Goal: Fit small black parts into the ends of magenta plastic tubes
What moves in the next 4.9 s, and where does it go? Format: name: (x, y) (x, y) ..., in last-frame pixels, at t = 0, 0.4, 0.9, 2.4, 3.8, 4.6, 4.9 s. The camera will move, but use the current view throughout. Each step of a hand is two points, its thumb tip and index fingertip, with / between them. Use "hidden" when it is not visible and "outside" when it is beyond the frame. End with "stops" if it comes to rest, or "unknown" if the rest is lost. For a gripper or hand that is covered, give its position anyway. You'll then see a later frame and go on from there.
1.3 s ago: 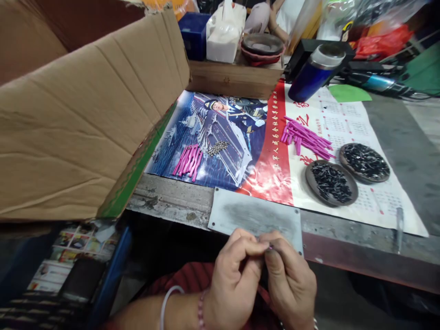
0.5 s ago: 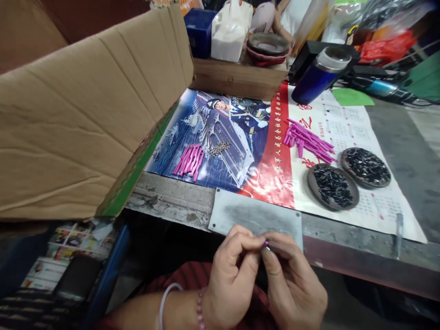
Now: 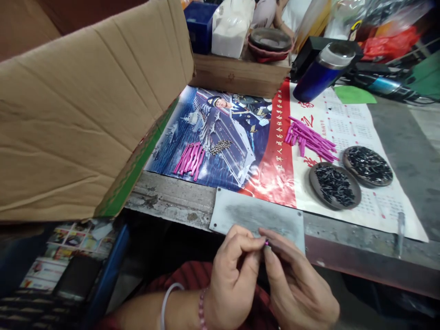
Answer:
magenta plastic tube: (266, 243) (267, 244) (265, 244) (269, 255) (272, 265) hidden hidden
left hand: (255, 251)/(270, 250) (256, 253)/(269, 253) (255, 254)/(266, 258) (259, 262)/(270, 267) (266, 268)/(275, 274) (241, 222)/(253, 230) (245, 226)/(251, 232)
right hand: (266, 250)/(264, 238) (269, 248)/(262, 233) (264, 250)/(256, 242) (265, 256)/(268, 269) (279, 245)/(305, 231) (338, 276)/(330, 274) (283, 267)/(281, 272)

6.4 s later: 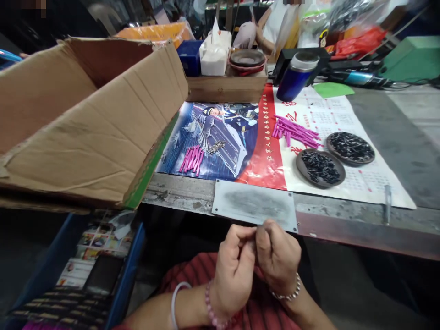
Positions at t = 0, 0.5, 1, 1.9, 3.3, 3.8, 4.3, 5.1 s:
magenta plastic tube: hidden hidden (250, 239) (176, 149) hidden hidden hidden hidden
magenta plastic tube: hidden hidden hidden hidden hidden hidden (270, 126) (245, 205)
left hand: (252, 240)/(260, 237) (250, 238)/(256, 238) (245, 244)/(253, 238) (176, 154)/(181, 149) (275, 122)/(269, 117) (278, 121)/(273, 117) (280, 123)/(274, 120) (245, 202)/(236, 197)
right hand: (259, 226)/(259, 245) (257, 229)/(260, 241) (263, 229)/(259, 240) (280, 210)/(273, 211) unknown

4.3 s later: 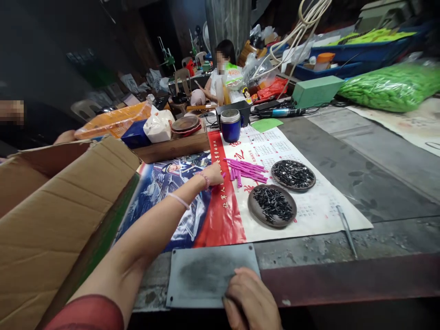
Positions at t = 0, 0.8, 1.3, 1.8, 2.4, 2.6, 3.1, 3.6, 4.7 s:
magenta plastic tube: (223, 173) (189, 303) outside (201, 327) (211, 323) (210, 322) outside outside (200, 326)
small black part: hidden hidden hidden hidden (273, 224) (268, 240) outside outside (206, 319)
left hand: (230, 170)/(226, 167) (185, 301)/(182, 289) outside (201, 329)/outside (212, 327)/outside (211, 323)/outside outside outside (195, 329)/outside
right hand: (234, 293)/(227, 303) (211, 321)/(212, 322) outside (273, 229)/(275, 224) (272, 224)/(276, 226) (269, 242)/(271, 241) outside/(213, 305) outside/(205, 314) (212, 314)/(207, 321)

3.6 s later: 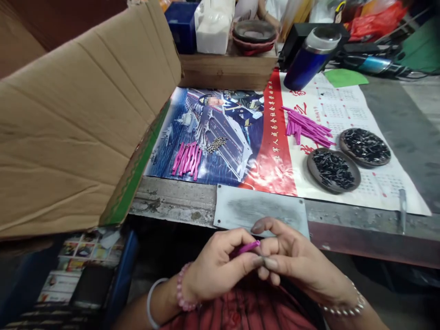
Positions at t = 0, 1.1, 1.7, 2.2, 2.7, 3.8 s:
magenta plastic tube: (247, 248) (256, 242) (254, 245) (258, 247) hidden (199, 231)
small black part: (263, 260) (268, 239) hidden hidden hidden hidden
left hand: (265, 256)/(258, 263) (254, 244)/(257, 251) (250, 246)/(252, 249) (250, 246)/(254, 243) (253, 250)/(256, 243) (192, 231)/(201, 232)
right hand: (262, 259)/(256, 235) (276, 237)/(271, 241) (262, 248)/(256, 250) (267, 244)/(267, 253) (259, 240)/(269, 256) (209, 157)/(210, 161)

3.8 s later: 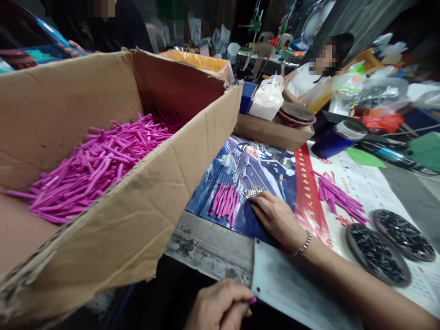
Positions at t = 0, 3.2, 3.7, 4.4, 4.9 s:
magenta plastic tube: (252, 301) hidden hidden outside outside
right hand: (252, 203)/(248, 205) (254, 210)/(254, 202) (273, 218)/(273, 219) outside outside

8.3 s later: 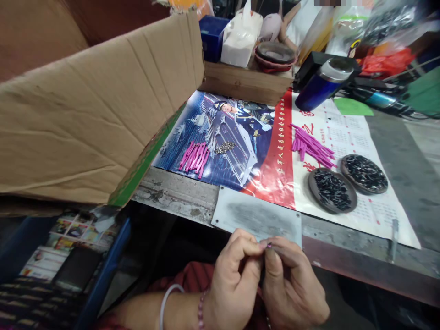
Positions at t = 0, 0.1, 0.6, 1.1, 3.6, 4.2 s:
magenta plastic tube: (269, 246) (264, 245) (264, 253) (261, 249) hidden (272, 254)
left hand: (257, 254)/(268, 260) (257, 256)/(266, 261) (252, 257)/(266, 259) (249, 259)/(262, 260) unknown
right hand: (266, 249)/(263, 251) (268, 248)/(260, 252) (272, 252)/(256, 258) (262, 254)/(255, 257) unknown

